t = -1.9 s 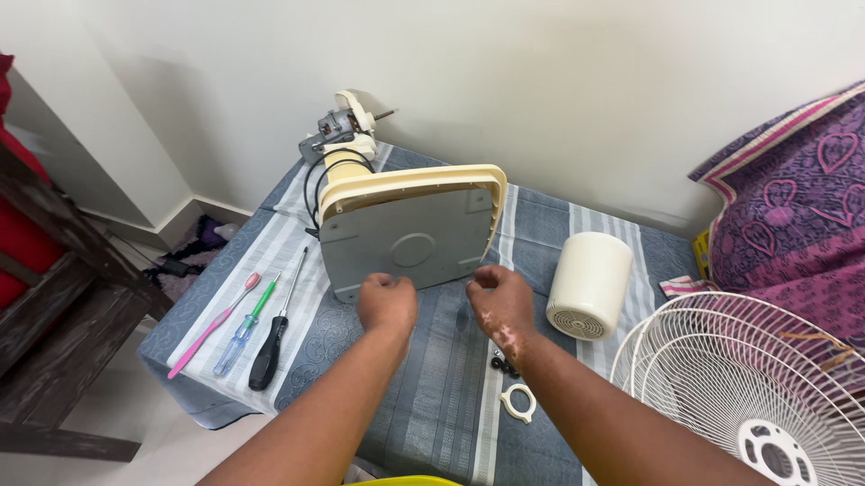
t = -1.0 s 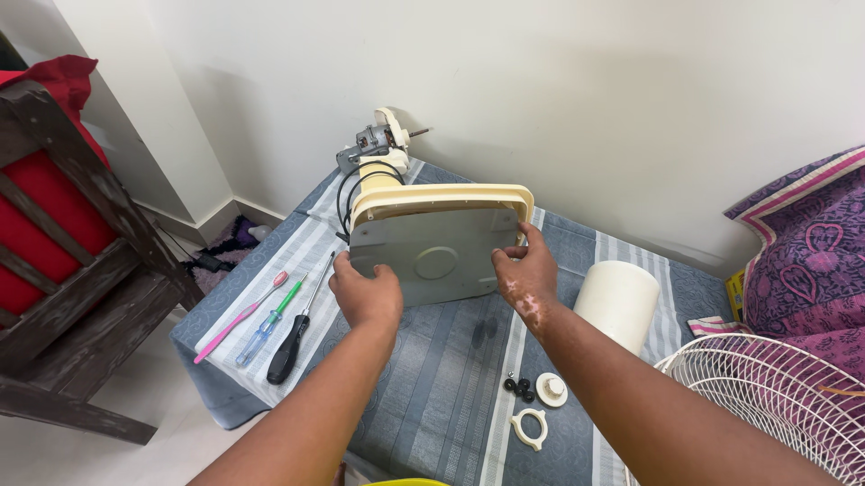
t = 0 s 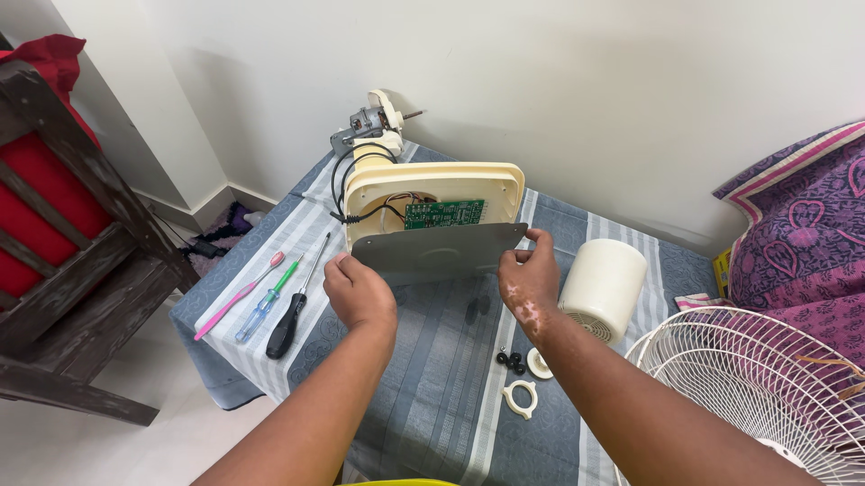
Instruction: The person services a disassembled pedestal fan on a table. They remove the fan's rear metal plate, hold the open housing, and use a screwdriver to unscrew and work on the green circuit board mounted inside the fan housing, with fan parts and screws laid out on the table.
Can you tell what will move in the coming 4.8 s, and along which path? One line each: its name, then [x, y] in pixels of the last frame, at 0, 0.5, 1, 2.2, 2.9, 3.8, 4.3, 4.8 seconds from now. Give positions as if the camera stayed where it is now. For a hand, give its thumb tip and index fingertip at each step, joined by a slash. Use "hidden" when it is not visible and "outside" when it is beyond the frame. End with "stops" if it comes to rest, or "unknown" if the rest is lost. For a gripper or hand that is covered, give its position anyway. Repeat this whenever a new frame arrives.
grey metal base plate: [438, 252] [438, 277] [441, 304] [445, 330] [487, 322] [541, 291] [550, 275] [548, 272]
cream cylindrical motor cover: [603, 288] [603, 288] [603, 288] [603, 288] [603, 288] [661, 266] [668, 256] [665, 257]
left hand: [339, 253]/[349, 255] [334, 274]/[353, 282] [322, 295]/[355, 309] [376, 346]/[375, 346] [429, 341]/[428, 336] [517, 326]/[516, 316] [543, 322]/[533, 316] [552, 315]/[553, 315]
right hand: [507, 255]/[527, 233] [523, 278]/[529, 260] [526, 314]/[534, 288] [532, 353]/[529, 340] [577, 323]/[571, 322] [594, 292]/[595, 291] [589, 302]/[591, 298] [595, 297]/[604, 297]

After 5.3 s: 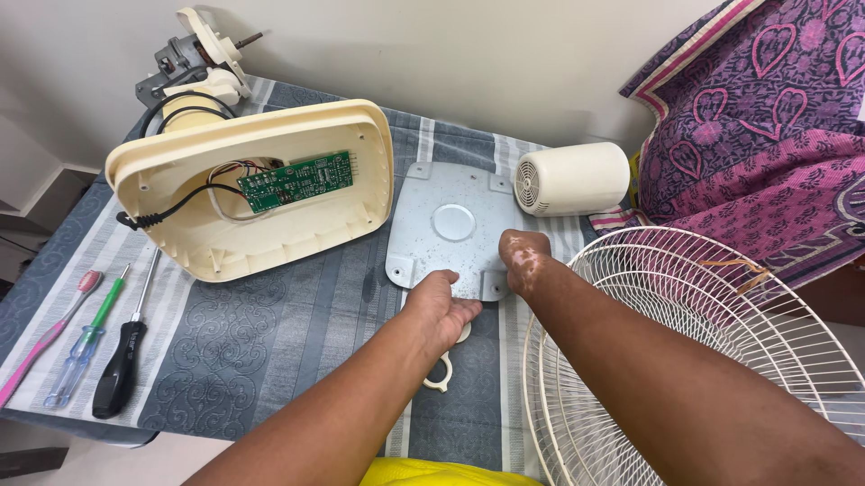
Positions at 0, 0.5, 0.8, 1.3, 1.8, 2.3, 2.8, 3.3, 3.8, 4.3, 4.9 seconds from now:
left hand: [453, 276]/[454, 289] [434, 256]/[436, 259] [376, 240]/[380, 251] [294, 253]/[310, 261] [242, 249]/[257, 256] [222, 254]/[219, 253] [237, 256]/[253, 258] [209, 286]/[230, 285] [161, 321]/[182, 315] [43, 363]/[62, 363] [61, 351]/[76, 352]
right hand: [509, 237]/[517, 238] [501, 236]/[504, 242] [471, 246]/[468, 248] [404, 249]/[400, 248] [337, 257]/[341, 255] [332, 234]/[345, 233] [305, 247]/[312, 244] [267, 272]/[273, 270] [215, 301]/[224, 298] [146, 335]/[159, 333] [117, 345]/[139, 347]

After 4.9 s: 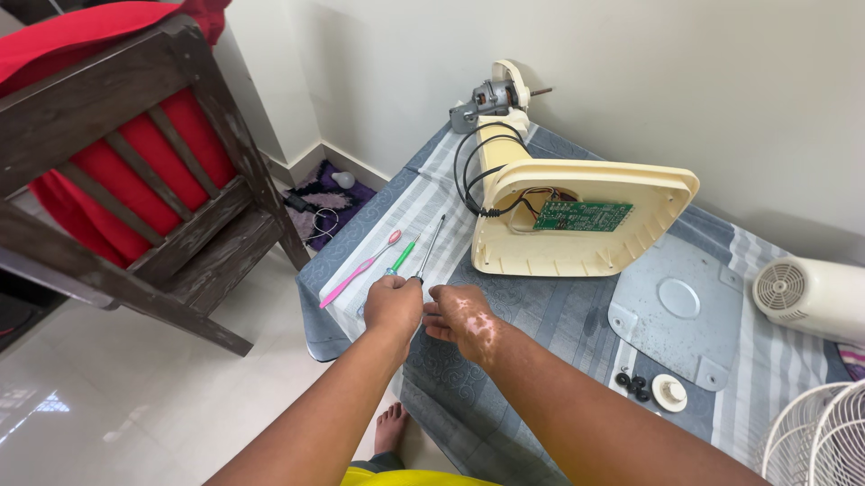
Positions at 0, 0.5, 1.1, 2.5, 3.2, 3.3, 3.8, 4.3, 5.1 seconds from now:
green screwdriver with clear handle: [397, 262] [397, 262] [403, 253] [482, 326] [585, 368] [591, 369] [585, 347] [681, 291] [681, 226]
left hand: [416, 282]/[412, 286] [415, 262]/[407, 259] [399, 277]/[402, 269] [492, 305]/[477, 301] [571, 350]/[568, 351] [581, 351]/[576, 356] [575, 328]/[580, 335] [512, 248]/[463, 225] [496, 195]/[500, 174]
right hand: [433, 291]/[431, 298] [425, 282]/[414, 291] [438, 278]/[431, 286] [495, 299]/[480, 312] [586, 372]/[569, 366] [596, 378]/[580, 366] [582, 354]/[568, 349] [626, 282]/[633, 287] [657, 217]/[660, 218]

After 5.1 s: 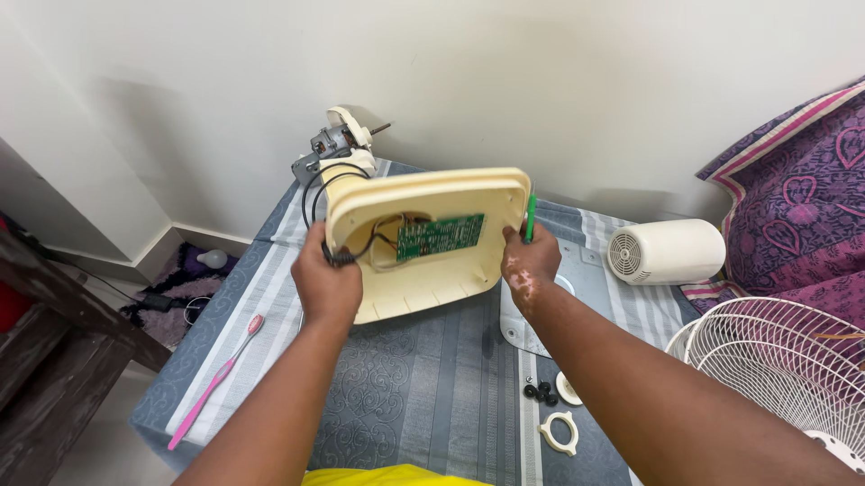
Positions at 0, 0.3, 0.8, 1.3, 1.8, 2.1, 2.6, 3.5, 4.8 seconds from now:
cream fan housing with circuit board: [426, 242] [417, 206] [455, 225] [466, 238] [475, 261] [465, 248] [448, 218] [444, 207] [448, 220]
green screwdriver with clear handle: [528, 231] [546, 181] [619, 210] [644, 273] [548, 378] [540, 365] [528, 337] [562, 431] [544, 262]
left hand: [342, 252]/[340, 230] [322, 221]/[321, 198] [346, 232]/[343, 207] [360, 257]/[350, 225] [363, 272]/[363, 249] [350, 254]/[341, 229] [369, 261]/[356, 252] [372, 274]/[366, 281] [374, 282]/[365, 290]
right hand: [507, 228]/[511, 227] [518, 179]/[522, 180] [583, 206]/[583, 208] [596, 260]/[609, 280] [514, 339]/[504, 346] [509, 337]/[499, 339] [506, 313]/[504, 312] [550, 415]/[526, 400] [544, 279]/[521, 289]

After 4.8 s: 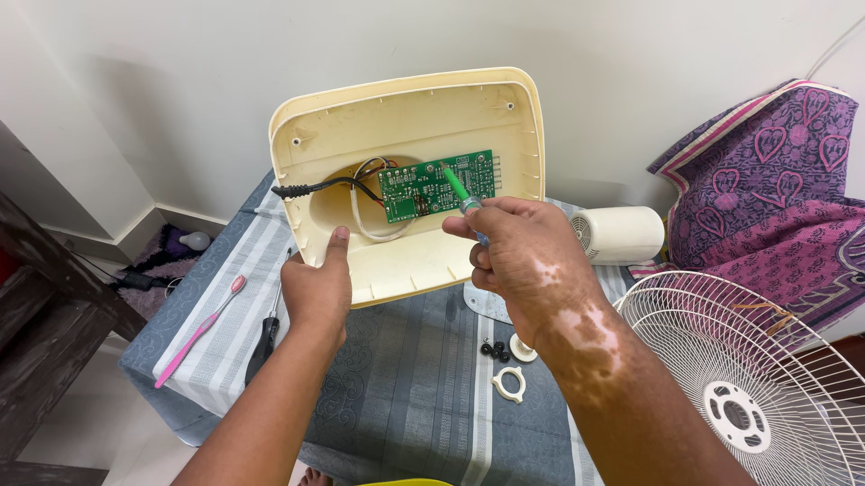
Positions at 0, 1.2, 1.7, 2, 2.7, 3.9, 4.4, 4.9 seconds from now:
cream fan housing with circuit board: [411, 188] [414, 194] [415, 194] [416, 196] [418, 198] [424, 201] [426, 203] [426, 209]
green screwdriver with clear handle: [469, 204] [465, 214] [460, 214] [462, 216] [469, 211] [471, 218] [472, 218] [484, 221]
left hand: [342, 233]/[335, 244] [344, 237]/[340, 249] [345, 236]/[339, 250] [348, 239]/[344, 251] [347, 240]/[343, 251] [357, 244]/[352, 256] stops
right hand: [467, 216]/[452, 226] [488, 216]/[477, 216] [472, 218]/[452, 248] [473, 223]/[461, 243] [473, 225]/[468, 237] [480, 221]/[466, 254] [477, 227]/[474, 245] [484, 228]/[509, 213]

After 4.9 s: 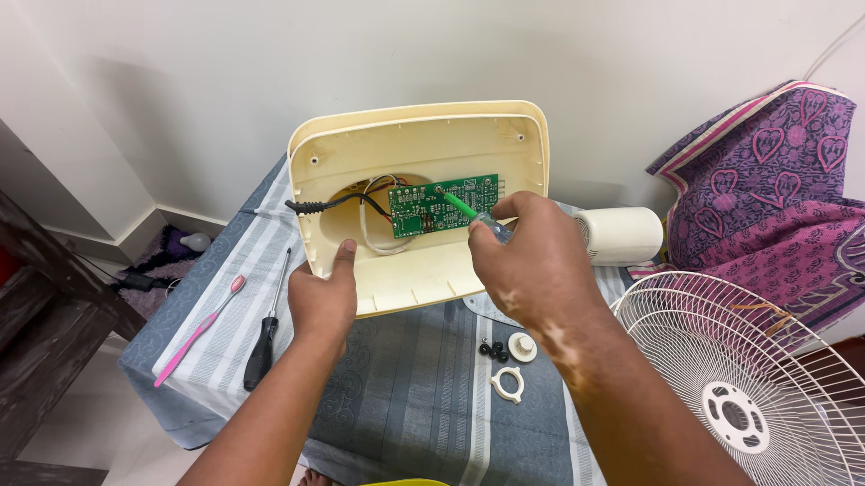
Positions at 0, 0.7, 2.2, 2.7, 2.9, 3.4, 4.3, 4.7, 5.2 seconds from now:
right hand: [475, 223]/[501, 209] [480, 226]/[495, 195] [472, 219]/[482, 213] [468, 214]/[493, 181] [467, 204]/[497, 212] [483, 222]/[484, 193] [474, 209]/[488, 199] [487, 230]/[480, 201] [492, 204]/[495, 203]

